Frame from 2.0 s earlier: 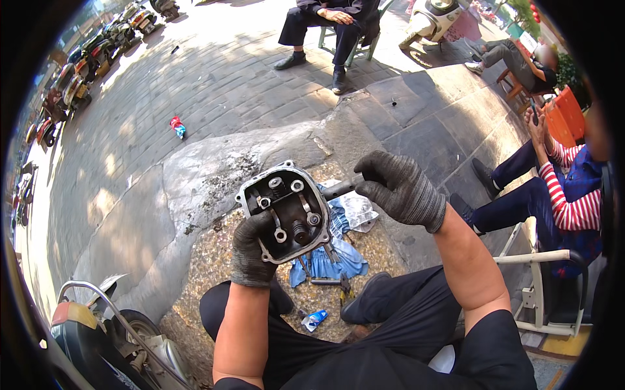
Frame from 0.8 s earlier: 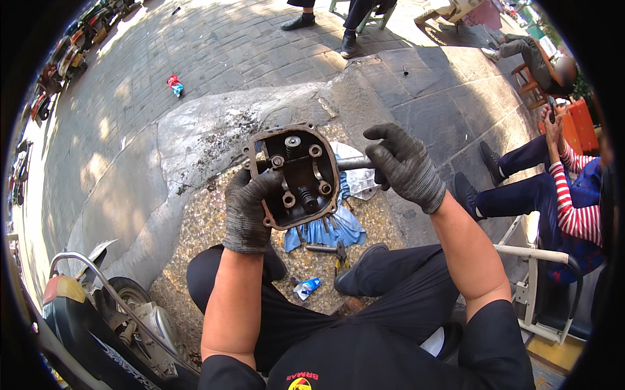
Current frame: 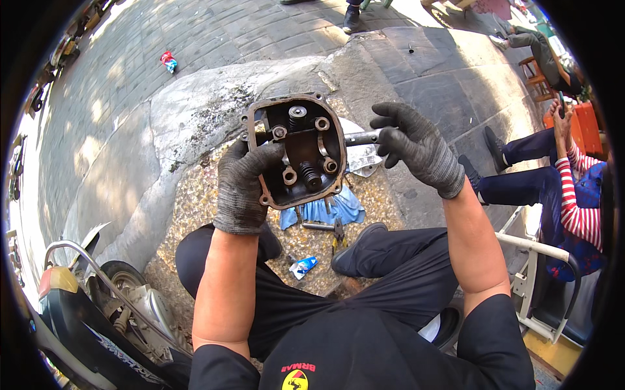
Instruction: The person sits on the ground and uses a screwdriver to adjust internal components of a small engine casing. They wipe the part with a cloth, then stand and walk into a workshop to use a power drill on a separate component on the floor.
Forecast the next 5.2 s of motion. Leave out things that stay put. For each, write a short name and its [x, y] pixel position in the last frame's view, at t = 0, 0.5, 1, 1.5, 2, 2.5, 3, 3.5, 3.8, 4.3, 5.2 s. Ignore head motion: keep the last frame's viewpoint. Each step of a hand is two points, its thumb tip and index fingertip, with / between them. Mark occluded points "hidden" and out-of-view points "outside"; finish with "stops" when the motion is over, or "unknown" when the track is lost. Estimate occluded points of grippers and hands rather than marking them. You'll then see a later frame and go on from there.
metal engine cylinder head: [295, 151] [294, 151] [299, 155] [298, 159] [293, 157] [291, 158] [291, 163] [254, 154] [243, 166] [233, 145] [265, 148]
tubular socket wrench with holes: [362, 138] [367, 137] [363, 136] [372, 141] [366, 141] [368, 141] [363, 146] [321, 141] [312, 165] [301, 100] [369, 104]
small screwdriver with thin metal shaft: hidden hidden hidden hidden hidden hidden hidden hidden hidden [366, 58] [407, 78]
left hand: [276, 147]/[279, 130] [274, 149]/[277, 133] [279, 153]/[279, 135] [282, 157]/[280, 139] [276, 156]/[273, 134] [277, 156]/[275, 134] [276, 162]/[276, 141] [242, 156]/[249, 131] [229, 162]/[227, 147] [215, 151]/[233, 121] [244, 152]/[246, 124]
right hand: [386, 128]/[376, 113] [382, 129]/[375, 135] [380, 132]/[375, 143] [370, 142]/[371, 160] [363, 142]/[359, 150] [364, 144]/[360, 149] [352, 160]/[352, 160] [303, 211]/[295, 204] [299, 205]/[296, 199] [339, 153]/[330, 138] [339, 132]/[336, 102]

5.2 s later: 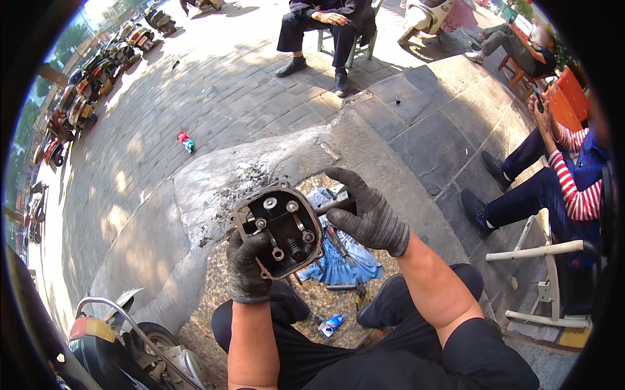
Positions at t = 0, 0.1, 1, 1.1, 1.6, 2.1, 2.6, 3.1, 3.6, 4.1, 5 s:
metal engine cylinder head: [278, 231] [281, 233] [286, 233] [286, 234] [292, 237] [293, 238] [276, 239] [278, 242] [282, 242] [313, 256] [332, 266]
tubular socket wrench with holes: [334, 203] [331, 207] [335, 220] [337, 222] [342, 222] [341, 219] [346, 270] [339, 270] [339, 270] [339, 270] hidden
small screwdriver with thin metal shaft: [343, 192] hidden hidden hidden [359, 213] [356, 211] [357, 281] [347, 286] stops
utility knife scraper: [339, 245] [339, 245] [339, 245] [339, 245] [339, 245] [339, 245] [339, 245] [335, 238] [348, 241] [362, 243] hidden
left hand: [262, 237]/[262, 213] [265, 237]/[263, 214] [269, 235]/[278, 218] [271, 238]/[280, 218] [276, 241]/[282, 224] [280, 242]/[281, 224] [267, 243]/[263, 227] [276, 243]/[274, 233] [279, 244]/[278, 229] [305, 252]/[303, 254] [324, 258]/[313, 257]
right hand: [335, 210]/[329, 185] [327, 204]/[328, 192] [336, 218]/[337, 208] [337, 221]/[337, 209] [334, 213]/[340, 211] [335, 209]/[342, 209] [349, 264]/[352, 273] [337, 254]/[335, 252] [349, 249]/[350, 250] [363, 240]/[363, 238] [369, 225]/[364, 212]

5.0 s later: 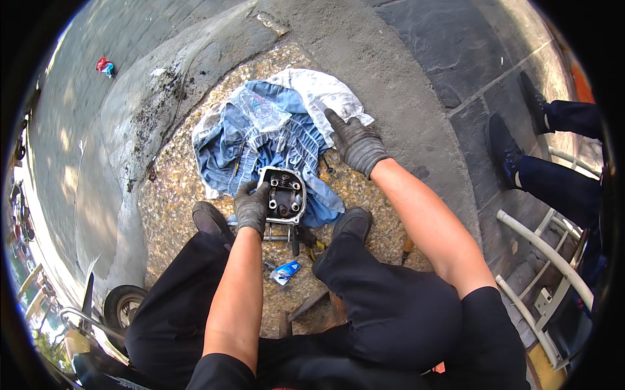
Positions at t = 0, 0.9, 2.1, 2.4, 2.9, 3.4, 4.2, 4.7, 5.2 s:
utility knife scraper: hidden [362, 192] [294, 189] [290, 187] [293, 184] [292, 182] [284, 179] [276, 175] [275, 174]
right hand: [336, 137]/[329, 114] [351, 184]/[347, 158] [318, 213]/[303, 191] [313, 206]/[296, 182] [315, 210]/[301, 186] [317, 205]/[300, 182] [316, 202]/[295, 185] [309, 199]/[287, 182] [307, 193]/[285, 177]

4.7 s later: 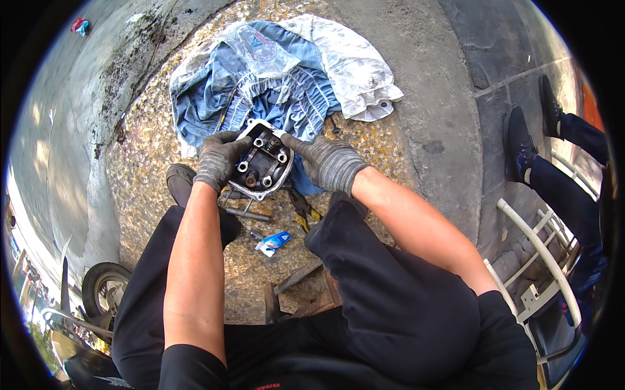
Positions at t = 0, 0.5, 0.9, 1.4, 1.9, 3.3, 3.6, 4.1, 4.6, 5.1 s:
utility knife scraper: [280, 134] [281, 132] [277, 128] [276, 128] [273, 127] [294, 141] [292, 141] [285, 125] [305, 132] [296, 150]
left hand: [249, 140]/[242, 137] [248, 140]/[242, 137] [250, 141]/[244, 138] [250, 142]/[242, 139] [250, 141]/[243, 139] [249, 142]/[243, 139] [249, 142]/[243, 139] [248, 142]/[242, 139] [247, 154]/[231, 139] [246, 154]/[218, 154]
right hand: [309, 162]/[283, 141] [307, 155]/[281, 134] [310, 156]/[285, 135] [308, 154]/[282, 135] [298, 153]/[277, 132] [311, 167]/[295, 139] [308, 164]/[290, 138] [314, 159]/[294, 135] [320, 165]/[309, 132] [315, 186]/[305, 154]

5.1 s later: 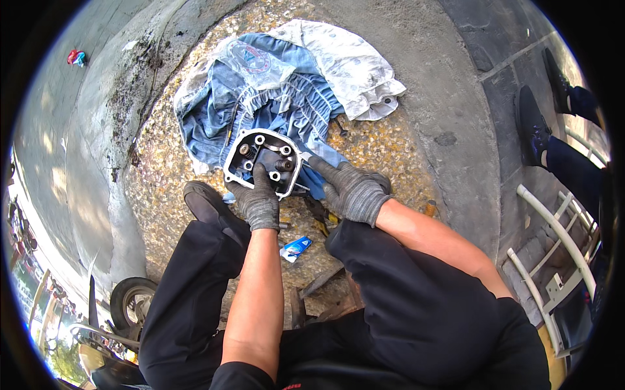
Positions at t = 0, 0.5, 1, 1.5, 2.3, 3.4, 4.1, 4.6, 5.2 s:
metal engine cylinder head: [264, 163] [264, 162] [264, 161] [264, 161] [265, 161] [259, 152] stops
utility knife scraper: [306, 157] [300, 151] [299, 149] [280, 136] [284, 137] [307, 157] [306, 147] [299, 128] [307, 145]
left hand: [258, 165]/[231, 168] [260, 165]/[230, 169] [261, 164]/[230, 167] [260, 165]/[228, 169] [261, 165]/[229, 168] [251, 162]/[247, 167] [260, 164]/[243, 166] [261, 162]/[242, 164] [258, 158]/[240, 159]
right hand: [328, 190]/[315, 160] [322, 176]/[303, 154] [319, 171]/[299, 149] [309, 162]/[288, 141] [304, 160]/[287, 143] [334, 189]/[317, 161] [331, 177]/[313, 152] [319, 155]/[305, 129] [329, 177]/[313, 148]

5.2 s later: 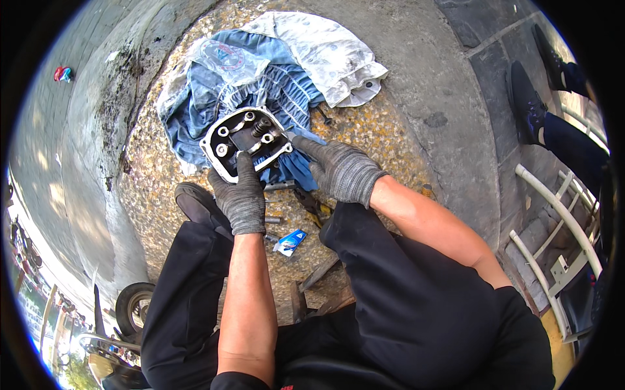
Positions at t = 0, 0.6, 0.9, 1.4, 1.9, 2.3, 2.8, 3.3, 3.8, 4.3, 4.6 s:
metal engine cylinder head: [246, 143] [245, 144] [245, 144] [243, 143] [241, 142] [241, 141] [242, 147] [260, 162] [236, 144] stops
utility knife scraper: [290, 136] [286, 129] [277, 121] [270, 114] [259, 110] [268, 86] [305, 128] [306, 151] [279, 143] [268, 142] [262, 131]
left hand: [242, 154]/[226, 157] [242, 153]/[228, 158] [242, 150]/[225, 154] [239, 152]/[223, 154] [235, 152]/[222, 153] [234, 151]/[222, 153] [229, 158]/[232, 158] [238, 165]/[243, 156] [236, 157]/[223, 164] [239, 151]/[221, 156] [239, 153]/[221, 154]
right hand: [315, 167]/[297, 139] [310, 159]/[292, 134] [301, 146]/[283, 124] [290, 136]/[275, 117] [279, 132]/[265, 114] [282, 119]/[266, 95] [297, 137]/[286, 107] [297, 160]/[288, 133] [297, 170]/[283, 139] [288, 167]/[271, 140] [282, 154]/[263, 131]

